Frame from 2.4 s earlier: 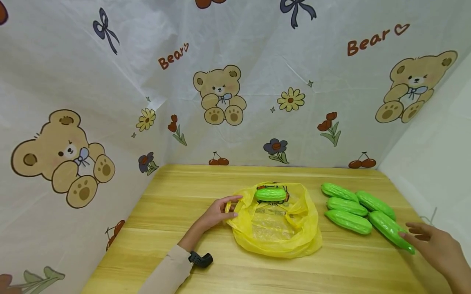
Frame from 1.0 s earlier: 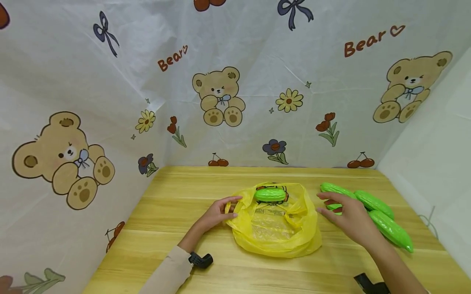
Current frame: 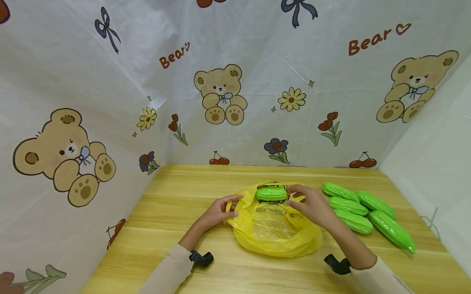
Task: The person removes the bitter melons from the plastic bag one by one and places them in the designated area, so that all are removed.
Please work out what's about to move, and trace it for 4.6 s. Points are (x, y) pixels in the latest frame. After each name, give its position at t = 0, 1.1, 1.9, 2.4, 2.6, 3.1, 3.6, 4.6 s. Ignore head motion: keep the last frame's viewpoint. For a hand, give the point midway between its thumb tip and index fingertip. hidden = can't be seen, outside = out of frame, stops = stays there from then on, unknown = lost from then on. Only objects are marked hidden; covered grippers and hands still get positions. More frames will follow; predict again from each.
green bitter melon: (272, 194) (272, 193) (271, 195) (271, 196) (270, 196) (271, 195) (277, 194) (297, 201)
right hand: (290, 196) (281, 191) (280, 195) (278, 196) (277, 196) (279, 194) (284, 193) (307, 200)

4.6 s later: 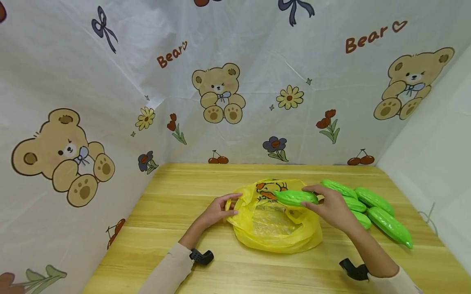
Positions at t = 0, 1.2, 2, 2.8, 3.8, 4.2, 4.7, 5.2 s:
green bitter melon: (296, 198) (327, 205) (344, 215) (367, 226) (397, 246) (400, 249) (397, 248) (396, 248)
right hand: (306, 197) (337, 205) (354, 218) (381, 231) (412, 249) stops

